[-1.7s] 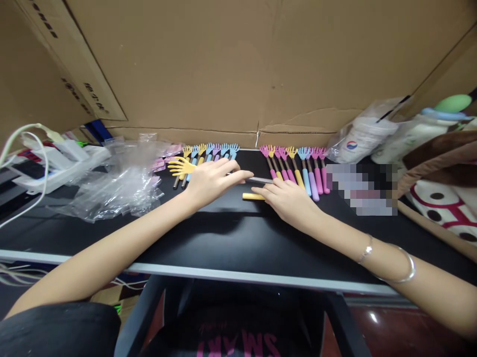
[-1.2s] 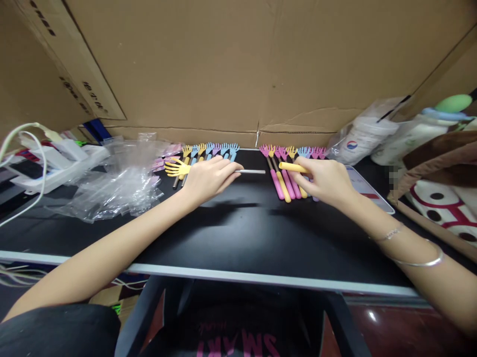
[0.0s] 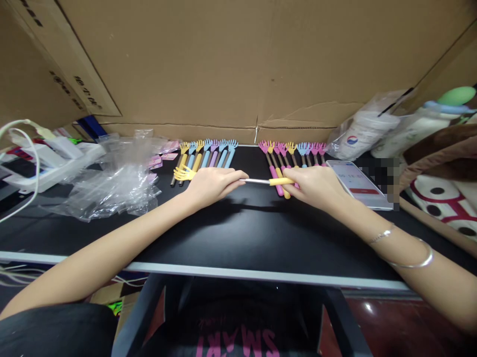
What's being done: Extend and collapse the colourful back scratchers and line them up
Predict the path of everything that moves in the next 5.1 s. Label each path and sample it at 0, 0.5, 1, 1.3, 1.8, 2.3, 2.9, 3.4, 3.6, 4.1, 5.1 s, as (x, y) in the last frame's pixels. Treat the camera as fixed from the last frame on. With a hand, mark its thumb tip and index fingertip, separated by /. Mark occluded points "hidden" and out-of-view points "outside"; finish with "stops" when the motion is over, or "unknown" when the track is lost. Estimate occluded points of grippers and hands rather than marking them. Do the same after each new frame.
right hand: (283, 181)/(288, 182) (274, 186)/(280, 186) (273, 189)/(280, 180) (273, 193)/(285, 189) (269, 189)/(279, 187) (273, 190)/(281, 185) (272, 190)/(280, 186) (273, 190)/(281, 184) (272, 190)/(281, 185) (272, 189)/(280, 184) (275, 185)/(280, 184)

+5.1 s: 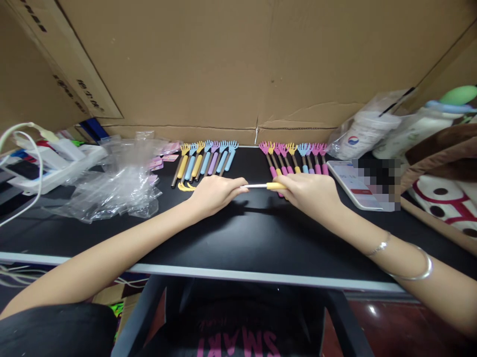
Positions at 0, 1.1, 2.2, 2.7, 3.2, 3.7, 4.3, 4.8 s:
yellow back scratcher with metal shaft: (249, 186) (250, 176) (247, 174) (247, 178) (249, 180) (252, 187) (252, 185) (253, 190)
yellow handle sleeve: (282, 186) (297, 176) (295, 178) (293, 186) (291, 182) (290, 183) (289, 186) (290, 193)
left hand: (247, 189)/(243, 187) (235, 180)/(226, 178) (230, 173)/(222, 172) (233, 176)/(226, 175) (237, 182)/(231, 179) (243, 191)/(240, 196) (242, 188)/(239, 184) (243, 188)/(242, 183)
right hand: (275, 186)/(280, 185) (285, 178)/(291, 176) (288, 182)/(293, 182) (284, 190)/(286, 198) (284, 184)/(290, 190) (283, 184)/(294, 186) (279, 189)/(287, 187) (277, 198)/(283, 203)

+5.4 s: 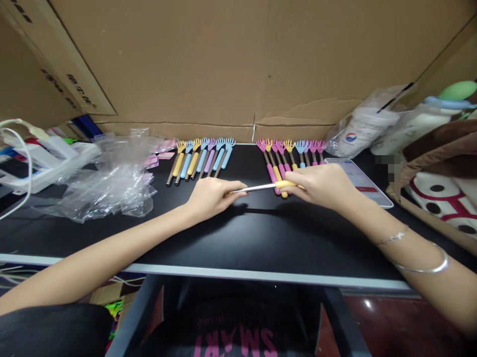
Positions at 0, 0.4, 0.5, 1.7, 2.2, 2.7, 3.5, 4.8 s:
yellow handle sleeve: (289, 183) (288, 185) (288, 185) (287, 188) (283, 191) (282, 188) (281, 194) (284, 182)
left hand: (245, 193)/(244, 190) (246, 194)/(245, 191) (244, 194)/(245, 191) (243, 192)/(245, 186) (249, 200)/(251, 206) (246, 195)/(248, 191) (244, 192)/(244, 185) (230, 188)/(223, 186)
right hand: (281, 188)/(289, 182) (279, 186)/(292, 184) (279, 187)/(291, 186) (274, 194)/(281, 188) (275, 190)/(286, 188) (272, 190)/(284, 187) (266, 199)/(275, 198) (284, 185)/(288, 185)

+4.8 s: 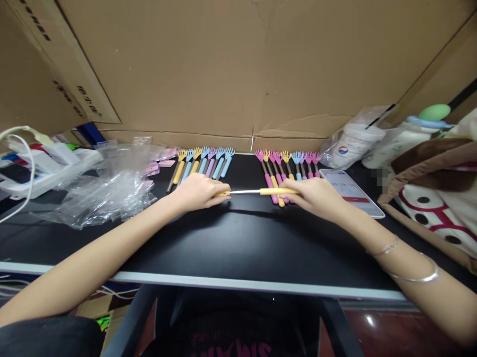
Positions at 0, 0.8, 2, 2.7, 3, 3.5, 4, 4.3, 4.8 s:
yellow back scratcher with metal shaft: (243, 191) (247, 204) stops
yellow handle sleeve: (281, 191) (284, 206) (286, 203) (283, 203) (281, 206) (285, 203) (286, 204) (285, 203) (280, 208)
left hand: (229, 196)/(221, 194) (232, 207)/(223, 206) (236, 212)/(227, 220) (234, 200)/(222, 201) (236, 202)/(224, 200) (237, 203)/(230, 203) (242, 209)/(236, 215) (237, 206)/(232, 208) (235, 203)/(229, 202)
right hand: (281, 195)/(285, 194) (286, 208)/(287, 219) (283, 208)/(287, 200) (279, 204)/(279, 208) (278, 207)/(287, 217) (278, 207)/(283, 206) (280, 207)/(288, 202) (278, 207)/(286, 204) (274, 210)/(281, 221)

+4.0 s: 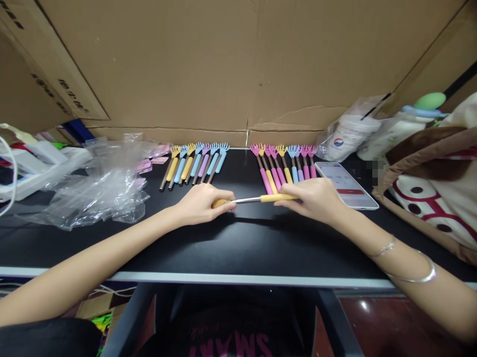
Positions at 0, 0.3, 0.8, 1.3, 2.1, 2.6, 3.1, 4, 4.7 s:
yellow back scratcher with metal shaft: (244, 200) (244, 198) (241, 199) (241, 199) (244, 200) (246, 202) (244, 192) (244, 189) (246, 193)
left hand: (236, 205)/(231, 211) (232, 201)/(227, 204) (229, 198)/(224, 197) (230, 198)/(223, 197) (234, 204)/(229, 206) (237, 208)/(233, 210) (232, 189)/(231, 192) (231, 191)/(228, 195) (234, 193)/(226, 197)
right hand: (274, 201)/(283, 196) (273, 201)/(281, 197) (269, 204)/(276, 215) (266, 205)/(275, 214) (271, 203)/(276, 200) (275, 203)/(280, 198) (276, 197)/(282, 194) (274, 193)/(279, 193) (275, 196)/(273, 195)

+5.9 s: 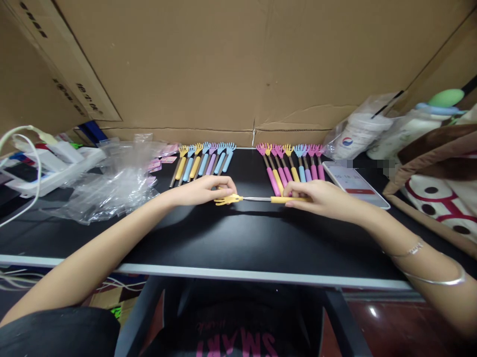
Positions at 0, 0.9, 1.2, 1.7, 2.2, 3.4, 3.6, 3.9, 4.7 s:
left hand: (237, 192)/(234, 198) (227, 199)/(226, 200) (223, 198)/(221, 201) (223, 199)/(221, 202) (221, 203)/(222, 203) stops
right hand: (287, 204)/(290, 202) (294, 213)/(298, 208) (300, 214)/(303, 209) (299, 211)/(305, 209) (299, 212)/(305, 208) (297, 212)/(305, 208) stops

